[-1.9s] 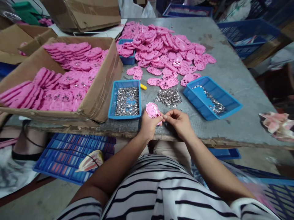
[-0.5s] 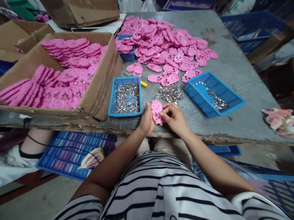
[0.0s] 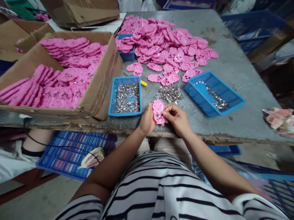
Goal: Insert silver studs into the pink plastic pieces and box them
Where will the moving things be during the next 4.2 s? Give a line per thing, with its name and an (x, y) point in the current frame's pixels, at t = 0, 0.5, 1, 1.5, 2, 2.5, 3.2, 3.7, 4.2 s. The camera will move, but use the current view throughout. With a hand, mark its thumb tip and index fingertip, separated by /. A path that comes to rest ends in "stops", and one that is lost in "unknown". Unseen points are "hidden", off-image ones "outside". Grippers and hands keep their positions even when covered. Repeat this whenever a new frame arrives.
pink plastic piece: (158, 112) (157, 110) (150, 114) (151, 114) (151, 114) (154, 109) (155, 109) stops
left hand: (150, 100)/(163, 103) (158, 106)/(160, 100) (151, 110)/(155, 111) (152, 109)/(157, 111) (154, 110)/(158, 110) (169, 113)/(159, 109) (168, 114)/(160, 108) (169, 115)/(161, 109) (149, 97)/(161, 102)
right hand: (161, 112)/(165, 115) (172, 107)/(173, 108) (166, 112)/(166, 112) (158, 113)/(155, 114) (158, 114)/(156, 116) (162, 111)/(163, 113) (166, 112)/(160, 109) (165, 114)/(166, 116) (160, 112)/(164, 117)

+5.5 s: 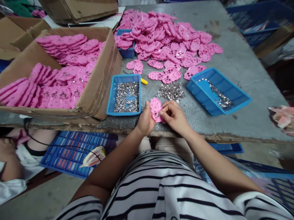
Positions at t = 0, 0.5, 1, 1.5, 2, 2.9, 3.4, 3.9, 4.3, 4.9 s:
left hand: (148, 96)/(161, 98) (167, 117)/(163, 107) (164, 118)/(162, 108) (165, 118)/(163, 107) (166, 118)/(163, 108) (167, 113)/(160, 106) (166, 113)/(158, 107) (166, 113)/(158, 107) (166, 114)/(158, 107) (169, 112)/(160, 108)
right hand: (160, 112)/(162, 115) (163, 110)/(165, 111) (209, 86)/(209, 82) (203, 84)/(200, 82) (207, 84)/(204, 85) (181, 102)/(185, 104) (168, 113)/(167, 117) (169, 115)/(168, 117) (165, 113)/(166, 114) (170, 110)/(168, 114)

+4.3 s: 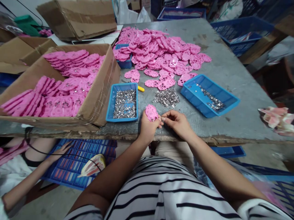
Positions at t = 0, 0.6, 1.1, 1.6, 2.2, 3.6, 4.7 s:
pink plastic piece: (152, 113) (152, 113) (152, 113) (152, 113) (154, 116) (157, 117) (157, 117)
left hand: (162, 118)/(154, 112) (164, 116)/(156, 112) (164, 119)/(156, 113) (163, 119)/(156, 114) (161, 118)/(156, 111) (159, 116)/(160, 110) (162, 123)/(160, 113)
right hand: (161, 117)/(162, 118) (166, 114)/(165, 118) (164, 118)/(161, 122) (161, 117)/(162, 119) (162, 115)/(164, 119) (160, 117)/(161, 121) (166, 114)/(165, 112)

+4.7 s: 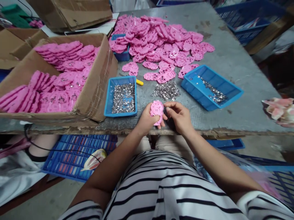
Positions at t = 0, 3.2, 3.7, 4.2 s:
right hand: (166, 108)/(165, 107) (173, 123)/(170, 125) (172, 123)/(169, 124) (168, 114)/(166, 113)

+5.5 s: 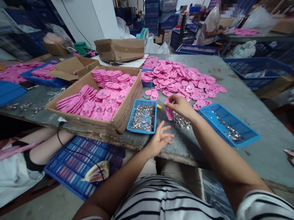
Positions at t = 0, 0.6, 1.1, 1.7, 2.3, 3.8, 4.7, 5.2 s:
pink plastic piece: (169, 110) (165, 140) (166, 140) (165, 138) (173, 133) (170, 134) (175, 139) (176, 141)
left hand: (172, 138)/(165, 122) (169, 144)/(170, 138) (169, 146)/(172, 142) (169, 144)/(170, 134) (178, 138)/(173, 135) (181, 143)/(175, 139) (182, 149)/(172, 128) (185, 153)/(174, 132)

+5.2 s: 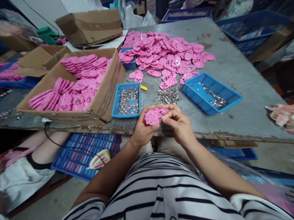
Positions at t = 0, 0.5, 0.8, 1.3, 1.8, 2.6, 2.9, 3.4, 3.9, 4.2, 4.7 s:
left hand: (163, 125)/(155, 108) (163, 125)/(154, 109) (163, 124)/(155, 108) (157, 116)/(155, 101) (159, 117)/(154, 106) (161, 116)/(158, 108) (165, 116)/(157, 110) (163, 115)/(154, 111) (157, 111)/(157, 109) (155, 111)/(157, 104) (157, 113)/(157, 102)
right hand: (161, 118)/(164, 121) (162, 118)/(165, 122) (160, 117)/(163, 121) (163, 116)/(166, 116) (184, 106)/(184, 104) (172, 110)/(172, 112) (164, 115)/(164, 118) (165, 115)/(162, 115) (163, 114)/(167, 120) stops

